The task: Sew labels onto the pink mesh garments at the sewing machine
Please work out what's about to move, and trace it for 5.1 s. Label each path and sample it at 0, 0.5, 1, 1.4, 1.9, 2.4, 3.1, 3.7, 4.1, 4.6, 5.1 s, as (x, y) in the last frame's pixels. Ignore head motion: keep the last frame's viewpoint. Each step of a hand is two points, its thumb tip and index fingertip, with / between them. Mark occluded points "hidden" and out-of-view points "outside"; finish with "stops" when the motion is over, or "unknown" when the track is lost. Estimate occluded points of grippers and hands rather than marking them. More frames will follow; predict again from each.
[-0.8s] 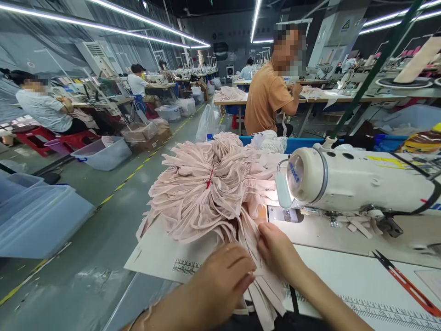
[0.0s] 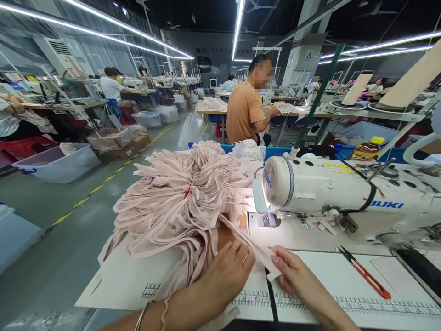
pink mesh garment: (256, 248) (241, 235) (244, 235) (245, 234) (256, 235) (256, 232) (256, 236) (257, 234) (260, 239) stops
small pale pink label: hidden hidden hidden (401, 263) (285, 233) (284, 235) (278, 233) (278, 233) (275, 234) (278, 234) (278, 237)
left hand: (243, 269)/(250, 264) (244, 244)/(255, 236) (249, 244)/(262, 237) (251, 244)/(263, 235) (258, 244)/(268, 232) (258, 245)/(267, 232) (261, 245)/(271, 235) (261, 242)/(272, 235) (261, 242)/(267, 243) (261, 241)/(270, 233) (261, 239)/(270, 232)
right hand: (267, 256)/(270, 268) (338, 270)/(330, 272) (384, 272)/(386, 272) (400, 266)/(396, 264) (296, 244)/(288, 245) (286, 233)/(284, 240) (276, 227)/(278, 234) (278, 230)/(272, 230) (280, 234)/(267, 228) (291, 236)/(269, 223) (287, 232)/(269, 225)

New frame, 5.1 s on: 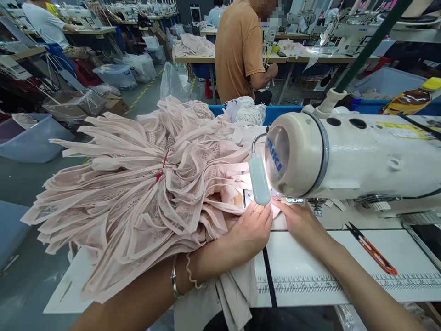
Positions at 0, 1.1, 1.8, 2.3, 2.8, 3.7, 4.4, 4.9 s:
pink mesh garment: (258, 208) (258, 203) (260, 213) (261, 214) (261, 212) (263, 213) stops
left hand: (259, 222)/(270, 212) (258, 216)/(268, 209) (256, 209)/(259, 213) (260, 212)/(264, 215) (260, 214)/(259, 221) (260, 216)/(260, 220) (254, 213)/(260, 217) (257, 211)/(260, 217)
right hand: (289, 210)/(268, 202) (288, 210)/(270, 201) (291, 212)/(273, 207) (291, 211)/(273, 208) (287, 212)/(275, 215) (281, 211)/(277, 215) (288, 217)/(269, 217) (289, 216)/(269, 213)

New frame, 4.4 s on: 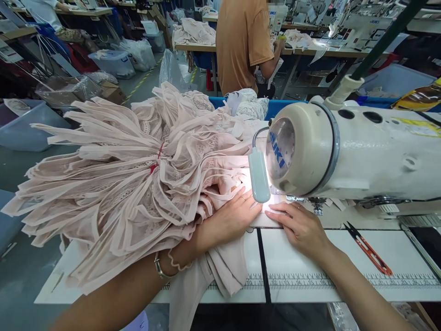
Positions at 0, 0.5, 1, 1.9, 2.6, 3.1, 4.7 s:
pink mesh garment: (258, 211) (261, 213) (261, 213) (259, 214) (257, 213) (260, 214) (226, 172)
left hand: (252, 210)/(257, 214) (255, 208)/(257, 214) (256, 205)/(256, 208) (254, 197)/(255, 199) (258, 197)/(258, 196) (255, 198)/(257, 200) (239, 232)/(245, 221)
right hand: (286, 215)/(266, 214) (287, 214)/(267, 210) (285, 212)/(266, 203) (287, 208)/(273, 203) (291, 212)/(270, 196) (288, 214)/(269, 199) (258, 240)/(256, 233)

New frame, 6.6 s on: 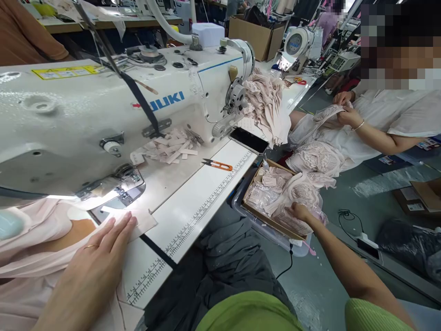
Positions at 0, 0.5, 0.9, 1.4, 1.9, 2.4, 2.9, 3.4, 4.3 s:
pink mesh garment: (134, 221) (132, 221) (131, 222) (123, 225) (100, 238) (109, 227) (96, 227) (101, 228) (102, 228)
small pale pink label: hidden hidden hidden (229, 172) (181, 173) (141, 226) (115, 255) (107, 219) (79, 219)
small pale pink label: hidden hidden hidden (236, 167) (191, 166) (169, 177) stops
left hand: (109, 246)/(133, 221) (110, 247)/(132, 220) (106, 251)/(132, 221) (106, 243)/(134, 222) (114, 238)/(130, 223) (123, 232)/(129, 213) (119, 231)/(127, 212) (117, 235)/(129, 215) (115, 230)/(130, 233)

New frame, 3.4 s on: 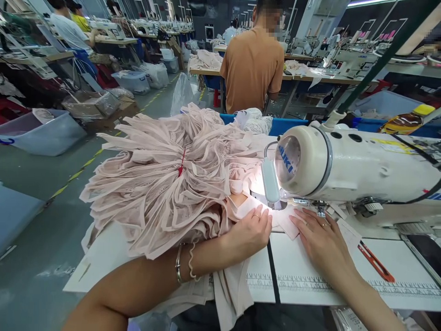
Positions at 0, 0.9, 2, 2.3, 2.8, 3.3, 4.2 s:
pink mesh garment: (254, 209) (254, 209) (265, 228) (265, 231) (266, 232) (259, 223) (253, 210)
small pale pink label: (289, 222) (297, 219) stops
orange thread snips: (375, 261) (373, 254) (281, 223) (280, 223) (280, 225) (384, 259) (413, 269)
left hand: (262, 225)/(269, 217) (261, 220)/(263, 229) (272, 216)/(268, 218) (272, 219)/(269, 221) (272, 222)/(270, 224) (272, 239)/(274, 245) (261, 230)/(266, 219)
right hand: (301, 227)/(291, 221) (360, 252)/(359, 251) (274, 218)/(276, 232) (272, 220)/(275, 231) (273, 220)/(278, 233) (378, 258)/(390, 263) (286, 237)/(292, 248)

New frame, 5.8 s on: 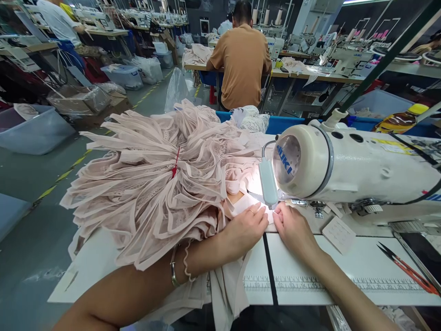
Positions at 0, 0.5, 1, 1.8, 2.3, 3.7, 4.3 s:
pink mesh garment: (249, 207) (251, 210) (253, 208) (258, 211) (259, 210) (265, 217) (265, 220)
left hand: (256, 219)/(264, 220) (262, 230)/(272, 220) (255, 221)/(266, 221) (265, 223)/(274, 218) (265, 222)/(273, 216) (259, 209)/(260, 214) (260, 214)/(261, 221)
right hand: (278, 214)/(280, 220) (277, 211)/(279, 219) (276, 220)/(269, 213) (291, 217)/(270, 205) (289, 215)/(269, 203) (291, 217)/(270, 209) (292, 215)/(275, 216)

